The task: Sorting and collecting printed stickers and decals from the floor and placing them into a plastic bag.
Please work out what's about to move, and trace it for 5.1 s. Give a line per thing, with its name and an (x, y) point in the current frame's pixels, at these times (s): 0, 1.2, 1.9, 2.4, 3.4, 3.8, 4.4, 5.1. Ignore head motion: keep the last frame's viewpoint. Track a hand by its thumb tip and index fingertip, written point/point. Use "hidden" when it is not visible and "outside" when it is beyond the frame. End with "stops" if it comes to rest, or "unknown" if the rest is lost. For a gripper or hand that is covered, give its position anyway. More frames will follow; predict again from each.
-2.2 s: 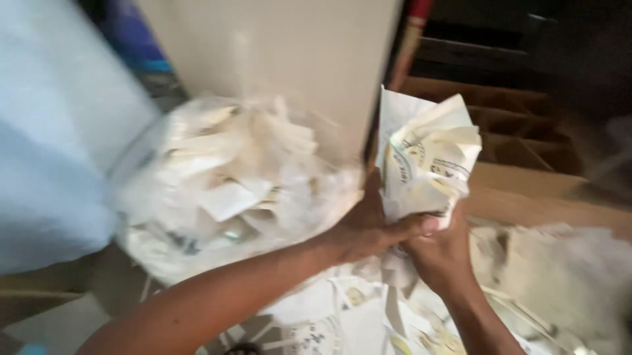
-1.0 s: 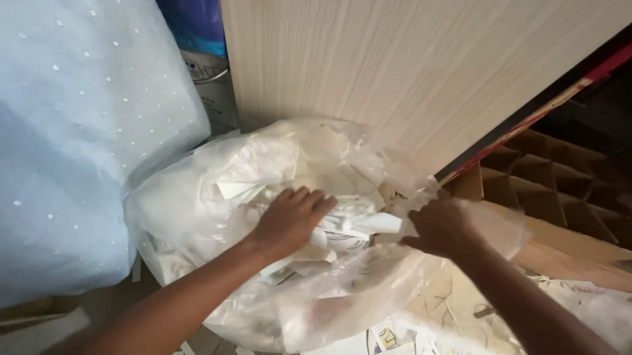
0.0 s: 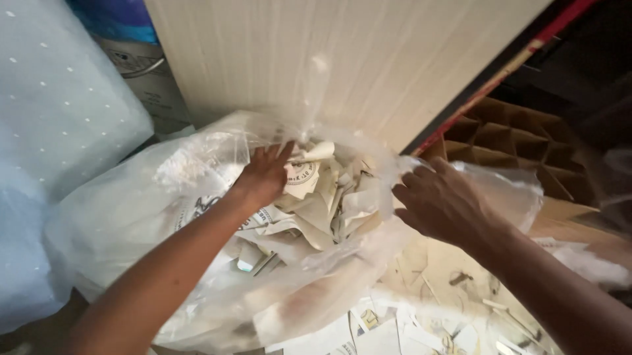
clear plastic bag: (262, 237) (384, 193) hidden hidden hidden hidden hidden hidden
left hand: (282, 182)/(285, 145) (513, 308)/(492, 289) (520, 315)/(514, 305) (554, 335)/(544, 321) outside outside outside outside
right hand: (397, 213)/(404, 194) outside outside outside outside outside outside outside

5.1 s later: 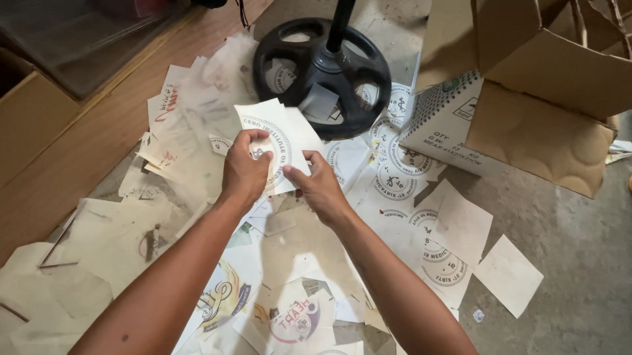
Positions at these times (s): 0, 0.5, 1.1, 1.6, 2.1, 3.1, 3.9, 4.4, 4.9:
stack of printed sticker sheets: (275, 143) (269, 149) (280, 157) (285, 165) (290, 160) (246, 157) (307, 172) (292, 148) (251, 145)
paper strip with yellow logo: hidden hidden (320, 140) (272, 153) (277, 149) (231, 120) hidden hidden hidden
sheet with round medical seal: hidden hidden hidden (382, 186) (372, 184) (343, 162) (311, 167) (281, 141) (241, 139)
left hand: (271, 153)/(264, 136) (257, 154)/(261, 146) (282, 152)/(275, 157) (276, 163)/(273, 160) (280, 159)/(277, 161) (234, 158)/(241, 151) (290, 181)/(289, 179) (260, 156)/(265, 151) (225, 155)/(230, 153)
right hand: (286, 167)/(295, 156) (344, 189)/(372, 162) (321, 165)/(332, 142) (332, 179)/(343, 166) (386, 194)/(413, 174) (373, 165)/(374, 159) (350, 144)/(353, 121) (361, 168)/(363, 170) (414, 131)/(404, 131)

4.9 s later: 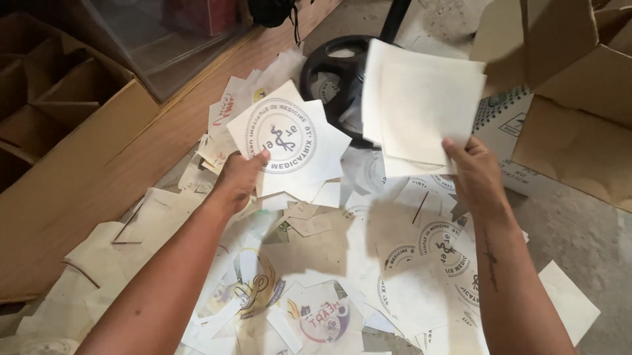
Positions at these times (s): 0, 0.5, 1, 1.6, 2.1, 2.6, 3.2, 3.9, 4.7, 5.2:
stack of printed sticker sheets: (289, 146) (327, 138) (328, 145) (307, 167) (308, 169) (308, 165) (308, 162) (345, 168) (315, 168) (305, 163)
sheet with round medical seal: hidden hidden hidden hidden hidden (413, 264) (398, 211) (351, 177) (320, 173) (308, 169)
sheet with round medical seal: hidden hidden hidden (405, 285) (405, 285) (405, 285) (405, 285) (405, 285) (398, 294) (403, 197)
left hand: (266, 153)/(270, 152) (299, 158)/(310, 156) (303, 155)/(298, 143) (284, 163)/(281, 147) (285, 165)/(283, 152) (285, 162)/(283, 149) (286, 160)/(283, 149) (326, 166)/(325, 155) (299, 166)/(294, 154) (286, 164)/(283, 151)
right hand: (449, 137)/(439, 137) (377, 150)/(377, 144) (381, 161)/(380, 160) (423, 249)/(431, 210) (434, 211)/(446, 200) (402, 264)/(403, 238) (416, 198)/(421, 190) (380, 158)/(394, 151) (391, 277)/(387, 262) (413, 196)/(413, 187)

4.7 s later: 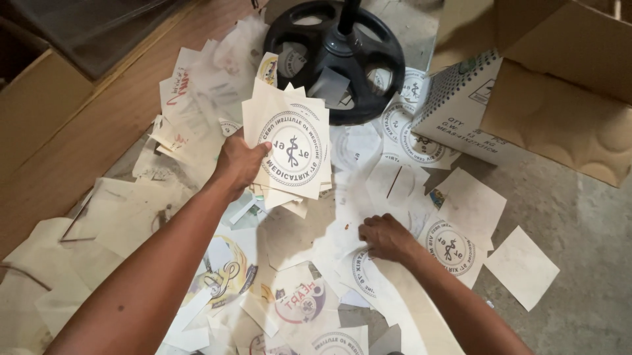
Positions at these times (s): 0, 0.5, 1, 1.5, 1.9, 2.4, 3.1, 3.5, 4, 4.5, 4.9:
stack of printed sticker sheets: (287, 146) (276, 140) (313, 141) (298, 140) (288, 142) (278, 141) (303, 140) (314, 143) (309, 142) (313, 145) (307, 143)
sheet with round medical seal: (292, 151) (280, 147) hidden hidden hidden hidden hidden hidden hidden hidden hidden
sheet with round medical seal: (377, 271) (379, 173) (328, 133) (303, 134) (299, 135) (284, 135) hidden hidden hidden hidden hidden
plain white sheet: hidden hidden hidden hidden hidden (368, 184) (339, 134) (322, 141) (312, 139) (316, 141) (308, 140)
left hand: (269, 145)/(263, 131) (255, 143)/(251, 129) (281, 142)/(288, 135) (279, 144)/(277, 135) (270, 144)/(268, 138) (262, 143)/(258, 132) (278, 136)/(284, 129) (283, 132)/(294, 129) (289, 148)/(287, 139) (297, 151)/(292, 144) (291, 150)/(288, 146)
right hand: (370, 252)/(366, 238) (390, 171)/(390, 161) (357, 138)/(375, 132) (378, 160)/(377, 156) (383, 223)/(391, 197) (399, 170)/(403, 171) (377, 138)/(377, 136) (349, 148)/(351, 143) (448, 194)/(455, 194) (464, 228)/(496, 239) (461, 206)/(468, 205)

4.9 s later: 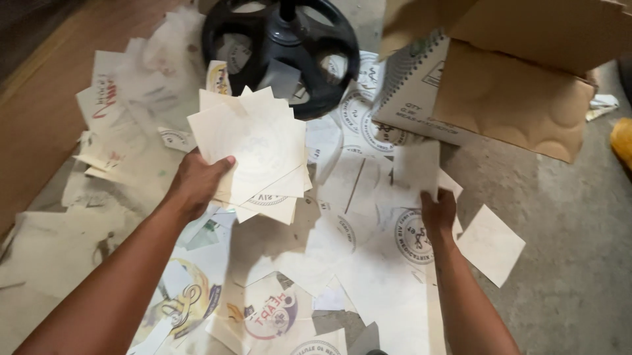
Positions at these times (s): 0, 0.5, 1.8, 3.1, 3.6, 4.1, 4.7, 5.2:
stack of printed sticker sheets: (252, 150) (228, 144) (251, 154) (239, 154) (221, 160) (219, 148) (207, 133) (188, 140)
plain white sheet: (417, 170) (278, 122) (254, 154) hidden hidden hidden hidden hidden
sheet with round medical seal: (415, 237) (415, 237) (420, 237) (228, 156) (222, 168) (226, 150) (226, 122) (192, 134)
left hand: (233, 160)/(232, 155) (215, 159)/(215, 147) (232, 162)/(230, 150) (194, 159)/(209, 150) (194, 165)/(196, 156) (195, 156)/(194, 143) (187, 146)/(182, 133) (163, 153)/(157, 140)
right hand: (423, 193)/(429, 191) (307, 152)/(324, 124) (422, 236)/(442, 204) (279, 139)/(299, 132) (330, 181)/(332, 169) (386, 182)/(392, 177) (363, 152)/(386, 140) (378, 145)/(382, 145)

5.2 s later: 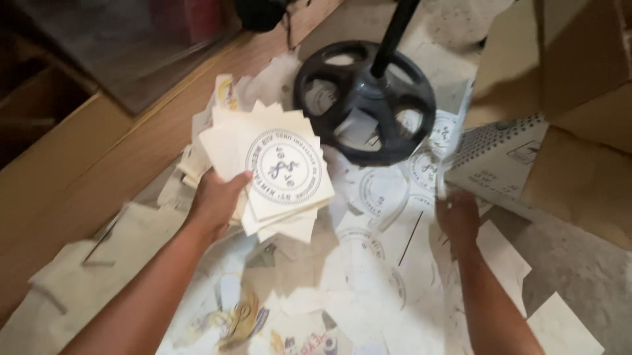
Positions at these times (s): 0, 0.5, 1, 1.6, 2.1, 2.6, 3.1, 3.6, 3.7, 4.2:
stack of printed sticker sheets: (272, 168) (286, 144) (242, 136) (267, 157) (287, 173) (294, 188) (315, 175) (289, 163) (292, 160) (327, 188)
sheet with round medical seal: (441, 182) (283, 149) (242, 128) (270, 150) (289, 166) (295, 179) hidden hidden hidden hidden
white sheet with partial seal: hidden hidden hidden (361, 255) (362, 253) (379, 224) (317, 180) (298, 168) (303, 162) hidden
left hand: (250, 176)/(246, 163) (262, 153)/(285, 152) (222, 151)/(222, 143) (249, 168)/(249, 154) (270, 180)/(270, 169) (277, 189)/(277, 173) (290, 191)/(299, 182) (267, 181)/(263, 165) (265, 177)/(267, 168) (296, 195)/(293, 183)
right hand: (446, 202)/(449, 202) (275, 203)/(285, 187) (333, 209)/(347, 204) (376, 262)/(392, 247) (370, 267)/(388, 250) (389, 212)/(391, 210) (299, 212)/(313, 196) (319, 211)/(329, 183) (366, 189)/(378, 172) (341, 209)/(348, 196)

